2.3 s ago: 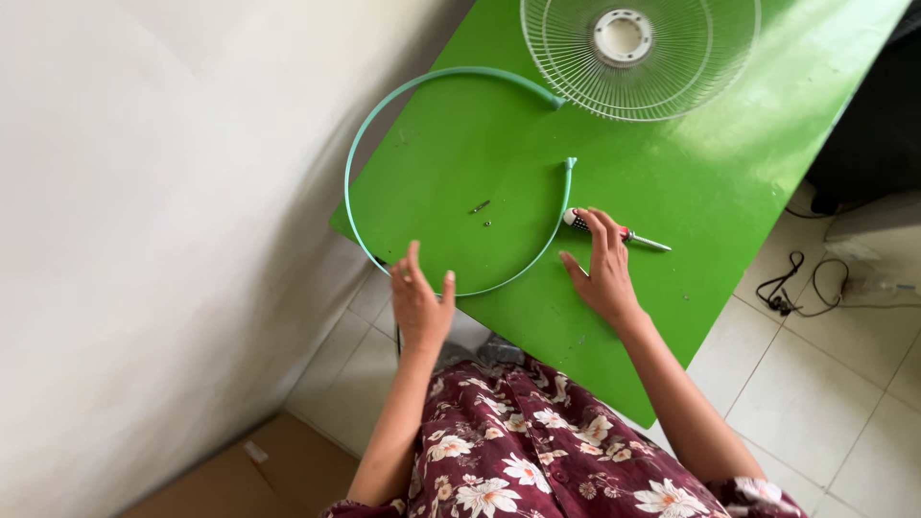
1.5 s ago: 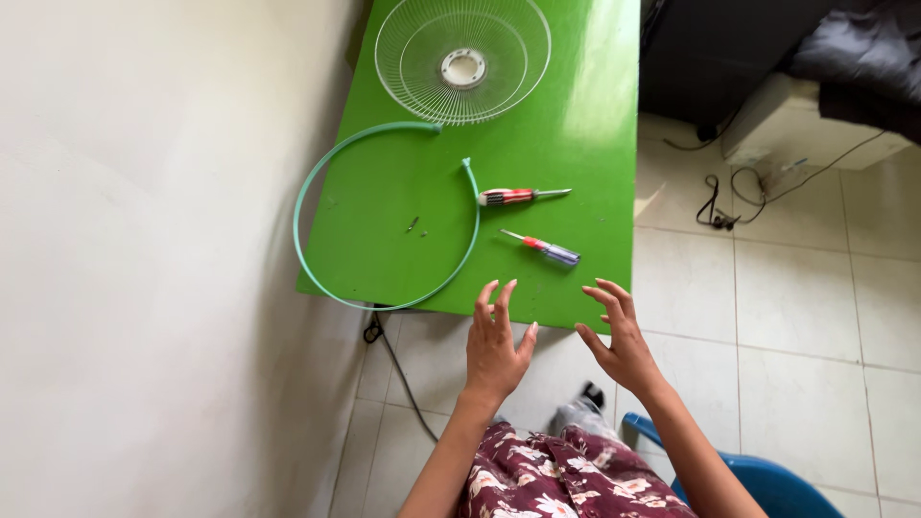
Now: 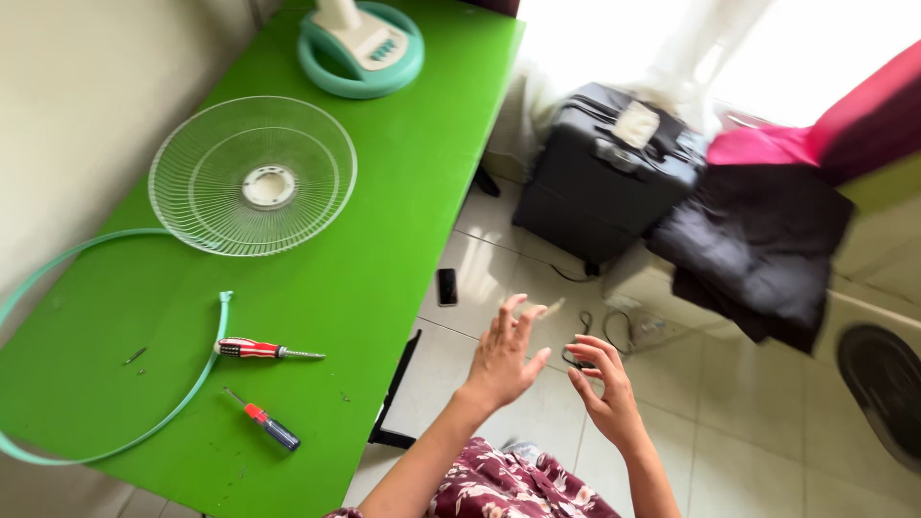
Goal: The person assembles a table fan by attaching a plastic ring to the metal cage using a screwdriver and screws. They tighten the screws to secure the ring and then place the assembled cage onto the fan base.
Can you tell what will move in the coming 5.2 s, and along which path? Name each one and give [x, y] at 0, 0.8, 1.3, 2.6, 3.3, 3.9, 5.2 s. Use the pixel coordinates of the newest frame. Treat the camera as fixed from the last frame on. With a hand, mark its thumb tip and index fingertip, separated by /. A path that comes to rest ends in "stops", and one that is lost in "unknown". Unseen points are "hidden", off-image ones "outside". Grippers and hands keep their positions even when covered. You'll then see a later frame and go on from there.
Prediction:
white wire fan cage: [268, 186] [268, 186] [268, 186] [365, 207] [410, 171] [408, 166] [395, 192]
left hand: [545, 354]/[538, 307] [474, 256]/[443, 240] [400, 231]/[358, 211] [416, 231]/[407, 239] [364, 238]/[331, 220] [382, 225]/[337, 215] [430, 243]/[381, 248]
right hand: [569, 372]/[569, 350] [521, 227]/[507, 214] [467, 177]/[452, 167] [404, 133]/[391, 128] [484, 130]/[478, 101] [466, 153]/[454, 132] [479, 151]/[468, 117]

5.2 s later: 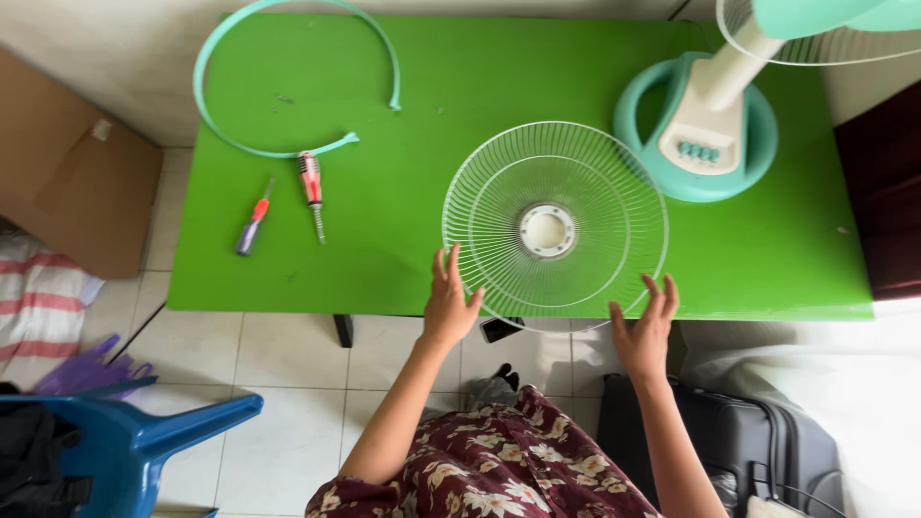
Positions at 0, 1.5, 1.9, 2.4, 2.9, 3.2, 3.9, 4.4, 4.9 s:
screwdriver with blue and red handle: [256, 217] [256, 217] [257, 217] [284, 218] [283, 217] [268, 228] [217, 227] [175, 311] [161, 432]
left hand: [482, 287]/[452, 242] [208, 279]/[202, 253] [241, 241]/[248, 223] [261, 236]/[281, 218] [267, 229]/[290, 218] [260, 217]/[284, 213] [232, 198]/[244, 197] [212, 272]/[215, 277] [200, 388]/[207, 398]
right hand: [611, 302]/[647, 275] [237, 239]/[237, 228] [261, 223]/[266, 215] [269, 250]/[281, 245] [264, 260]/[280, 258] [252, 257]/[271, 258] [202, 258]/[212, 266] [147, 348]/[161, 348] [140, 462]/[160, 452]

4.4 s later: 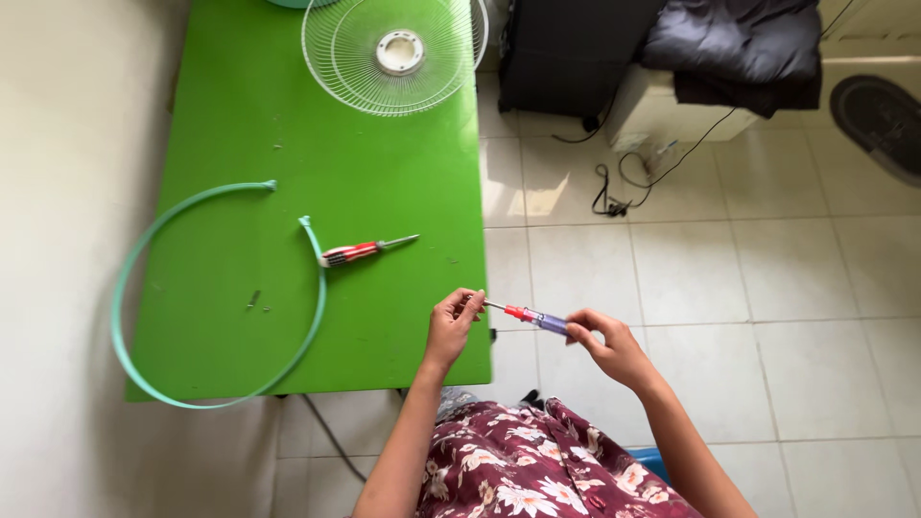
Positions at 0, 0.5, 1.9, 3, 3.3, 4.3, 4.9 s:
white wire fan cage: [399, 52] [399, 52] [399, 52] [444, 31] [446, 30] [441, 28] [440, 22]
screwdriver with blue and red handle: [527, 315] [648, 277] outside outside outside outside outside
left hand: [482, 295]/[485, 302] [604, 249]/[610, 253] [534, 12]/[536, 18] [479, 48]/[456, 29] [480, 47]/[458, 28] [474, 39]/[454, 27] [473, 38]/[453, 24]
right hand: [568, 330]/[564, 328] [675, 296]/[662, 293] outside/[582, 5] outside outside outside outside

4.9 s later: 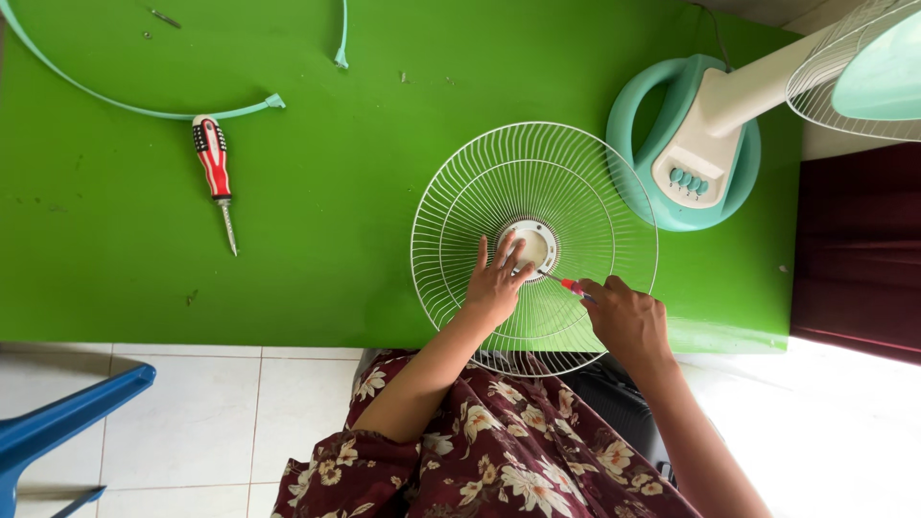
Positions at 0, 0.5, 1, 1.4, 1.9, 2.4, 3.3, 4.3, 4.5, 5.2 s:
white wire fan cage: [528, 249] [528, 243] [527, 246] [524, 252] [523, 257] [517, 256] [533, 275] [541, 260] [551, 254] [561, 258]
screwdriver with blue and red handle: [574, 288] [563, 278] [566, 276] [550, 277] [550, 282] [549, 288] hidden hidden [556, 274] [556, 283]
left hand: [512, 289]/[531, 265] [508, 288]/[531, 265] [506, 283]/[530, 271] [504, 284]/[527, 272] [501, 289]/[530, 274] [498, 289]/[518, 271] [552, 299]/[557, 277] [571, 276]/[558, 264] [550, 288]/[553, 253] [558, 283]/[542, 274]
right hand: [584, 301]/[582, 286] [564, 284]/[572, 277] [570, 285]/[595, 276] [566, 277]/[568, 272] [577, 296]/[569, 284] [576, 293]/[571, 290] [581, 309]/[582, 285] [537, 333]/[558, 284] [540, 332]/[556, 288] [540, 334]/[559, 275]

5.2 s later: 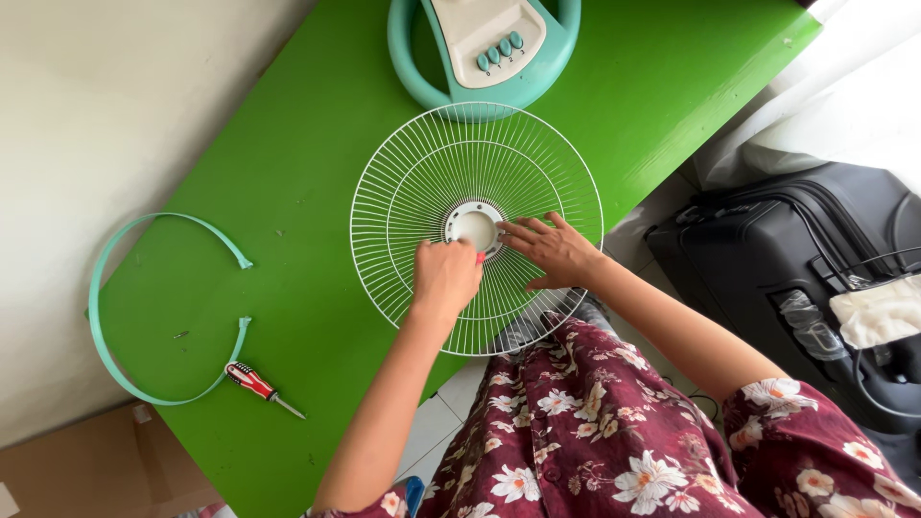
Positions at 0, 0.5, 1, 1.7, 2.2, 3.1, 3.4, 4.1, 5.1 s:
white wire fan cage: [475, 230] [477, 235] [483, 237] [477, 239] [484, 237] [491, 235] [460, 249] [476, 246] [479, 247]
screwdriver with blue and red handle: [481, 258] [479, 267] [486, 268] [480, 266] [481, 266] [468, 263] [454, 254] [498, 297] [474, 296]
left hand: [481, 257]/[462, 262] [466, 266]/[460, 256] [485, 274]/[468, 262] [482, 270]/[461, 261] [472, 262]/[463, 270] [474, 266]/[450, 261] [442, 265]/[460, 267] [487, 280]/[483, 264] [487, 275]/[490, 277]
right hand: [529, 294]/[499, 237] [525, 297]/[497, 245] [527, 299]/[501, 250] [526, 299]/[495, 252] [534, 301]/[502, 251] [531, 300]/[507, 252] [496, 283]/[487, 263] [515, 314]/[519, 295] [486, 311]/[488, 290]

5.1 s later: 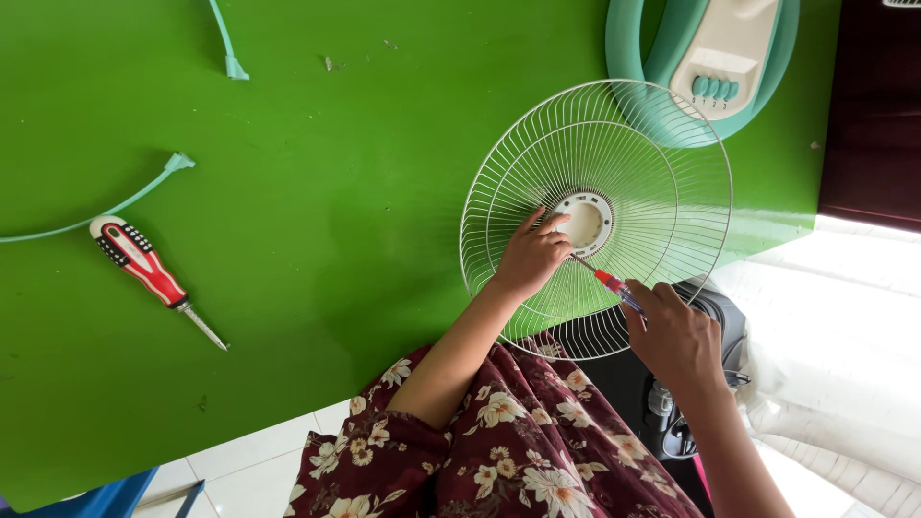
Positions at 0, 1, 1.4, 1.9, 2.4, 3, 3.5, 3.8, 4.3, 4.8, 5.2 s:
white wire fan cage: [581, 224] [585, 223] [581, 220] [579, 220] [577, 220] [569, 226] [570, 241] stops
screwdriver with blue and red handle: [610, 282] [608, 268] [607, 264] [615, 263] [601, 258] [641, 274] [641, 323] [599, 354] [519, 393] [337, 391] [183, 371]
left hand: [565, 252]/[563, 255] [562, 248]/[568, 249] [566, 250]/[570, 247] [570, 252]/[569, 247] [569, 255]/[567, 246] [567, 267]/[570, 243] [608, 320]/[614, 312] [573, 368]/[580, 350] [505, 425]/[511, 393] [328, 431]/[330, 396] [184, 418]/[174, 374]
right hand: [626, 305]/[631, 285] [616, 281]/[640, 277] [614, 279]/[637, 263] [621, 270]/[642, 261] [625, 259]/[623, 255] [652, 294]/[667, 288] [637, 342]/[642, 332] [593, 376]/[595, 364] [514, 407]/[514, 389] [338, 405]/[345, 388] [187, 400]/[194, 375]

